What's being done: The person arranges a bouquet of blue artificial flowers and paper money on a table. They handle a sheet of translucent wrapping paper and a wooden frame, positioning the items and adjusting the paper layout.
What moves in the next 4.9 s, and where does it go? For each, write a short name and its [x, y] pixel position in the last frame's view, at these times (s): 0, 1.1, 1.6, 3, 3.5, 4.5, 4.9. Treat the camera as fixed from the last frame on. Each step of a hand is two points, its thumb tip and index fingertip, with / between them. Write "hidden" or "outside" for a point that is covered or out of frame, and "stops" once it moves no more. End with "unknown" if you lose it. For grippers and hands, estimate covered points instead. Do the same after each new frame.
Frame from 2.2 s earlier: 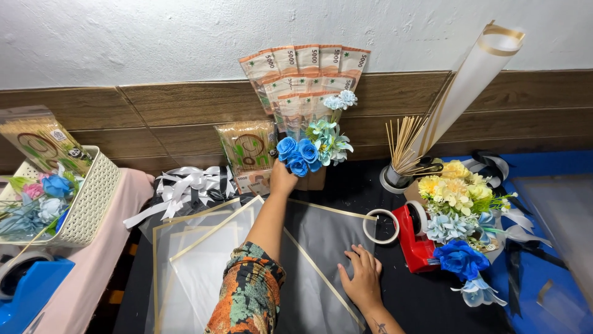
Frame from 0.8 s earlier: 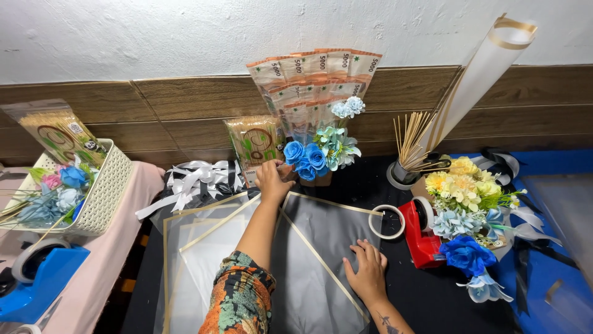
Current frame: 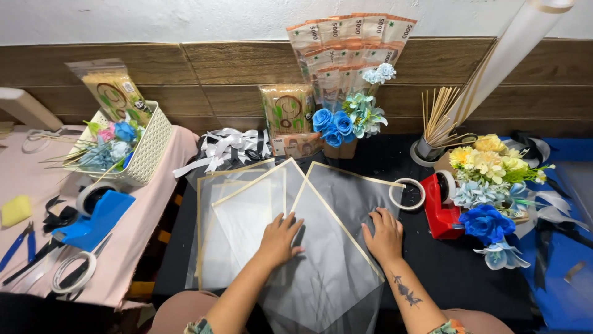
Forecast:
left hand: [302, 246]/[301, 219] [318, 270]/[307, 236] [315, 271]/[302, 235] [317, 266]/[303, 233] [313, 270]/[310, 240] [324, 279]/[309, 242] [325, 278]/[309, 242]
right hand: [363, 225]/[370, 214] [350, 238]/[358, 218] [355, 235]/[364, 215] [363, 243]/[365, 225] [362, 241]/[365, 225] [380, 246]/[382, 233] [375, 243]/[379, 234]

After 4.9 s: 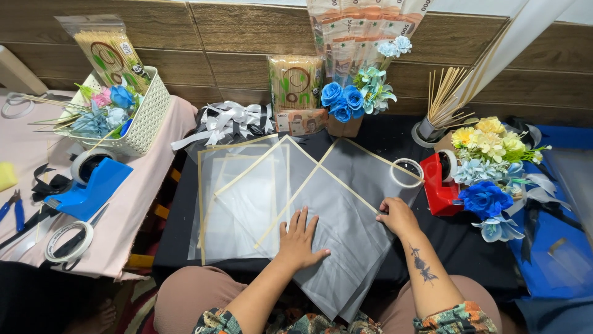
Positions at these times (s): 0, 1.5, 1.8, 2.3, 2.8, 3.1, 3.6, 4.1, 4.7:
right hand: [378, 220]/[382, 212] [389, 227]/[391, 218] [390, 227]/[391, 218] [390, 228]/[392, 219] [392, 228]/[392, 224] [396, 225]/[396, 222] [393, 229]/[395, 222] [393, 227]/[396, 221] [393, 224]/[396, 212]

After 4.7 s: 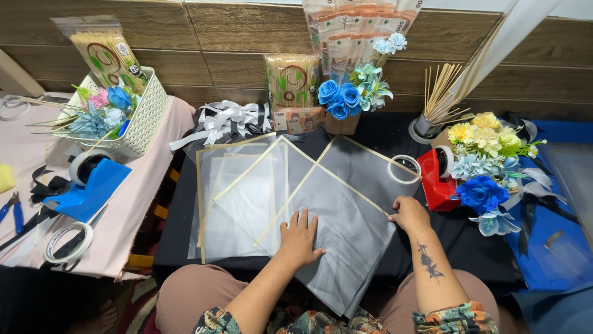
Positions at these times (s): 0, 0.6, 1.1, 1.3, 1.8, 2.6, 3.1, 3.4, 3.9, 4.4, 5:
money bouquet with blue flowers: [354, 63] [354, 63] [354, 63] [354, 63] [354, 63] [354, 63] [374, 51] [384, 106] [327, 226] stops
left hand: [325, 251]/[315, 217] [325, 251]/[315, 217] [325, 251]/[315, 217] [325, 251]/[315, 217] [325, 251]/[314, 217] [327, 254]/[314, 217] [312, 236]/[312, 221] [302, 231]/[311, 218] [293, 232]/[299, 229] [294, 233]/[305, 226] [295, 227]/[300, 225]
right hand: [392, 219]/[395, 208] [381, 214]/[381, 198] [380, 217]/[380, 200] [383, 218]/[381, 199] [381, 216]/[380, 199] [351, 133]/[375, 114] [346, 120]/[356, 107] [376, 188]/[378, 178] [342, 277]/[344, 272] [337, 278]/[344, 274] [336, 273]/[346, 269]

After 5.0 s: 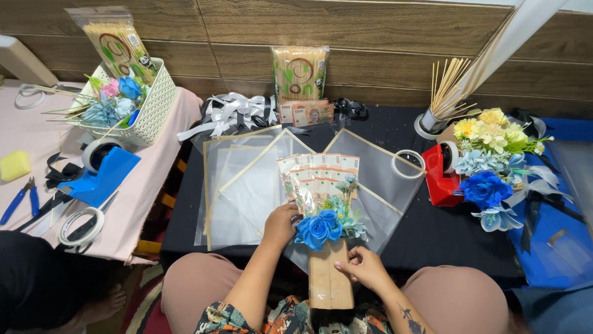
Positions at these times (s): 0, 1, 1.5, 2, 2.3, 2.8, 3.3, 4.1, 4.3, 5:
money bouquet with blue flowers: [324, 218] [324, 218] [325, 217] [330, 208] [380, 120] [373, 31] [368, 45] stops
left hand: [298, 219]/[303, 217] [285, 221]/[286, 216] [295, 232]/[296, 226] [300, 237]/[301, 206] [300, 239]/[301, 208] [301, 242]/[302, 208] [302, 240]/[303, 205] stops
right hand: [336, 264]/[347, 260] [336, 263]/[350, 263] [336, 263]/[350, 262] [345, 258]/[346, 251] [366, 190]/[373, 182] [360, 98]/[369, 88] [359, 107]/[368, 99] [357, 107]/[368, 96] [357, 108]/[368, 97] [357, 114]/[369, 99]

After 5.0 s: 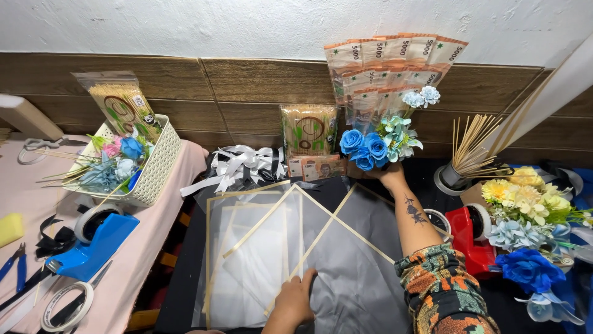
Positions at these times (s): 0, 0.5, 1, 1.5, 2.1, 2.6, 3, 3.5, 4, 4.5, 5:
left hand: [312, 314]/[315, 275] [311, 310]/[318, 271] [327, 316]/[318, 275] [326, 322]/[317, 278] [338, 327]/[320, 278] [336, 327]/[323, 283] [333, 327]/[322, 287] [334, 327]/[321, 285] [331, 322]/[318, 282] stops
right hand: [372, 166]/[384, 151] [391, 270]/[402, 248] [388, 290]/[403, 262] [421, 274]/[425, 262] [410, 289]/[418, 276] [411, 287]/[419, 272] [413, 276]/[414, 265] [404, 281]/[413, 264] [460, 267]/[461, 263] [482, 272]/[510, 259] [460, 265]/[488, 264]

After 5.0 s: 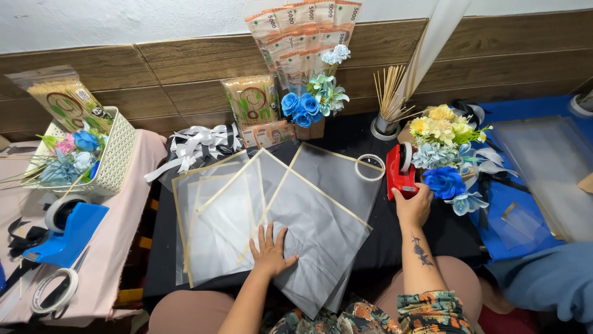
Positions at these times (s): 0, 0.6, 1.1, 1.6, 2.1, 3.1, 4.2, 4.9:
right hand: [393, 191]/[414, 185] [408, 179]/[409, 184] [408, 187]/[411, 192] [406, 190]/[409, 194] [403, 198]/[405, 203] [362, 216]/[355, 205] [360, 222]/[350, 203] [391, 191]/[394, 187]

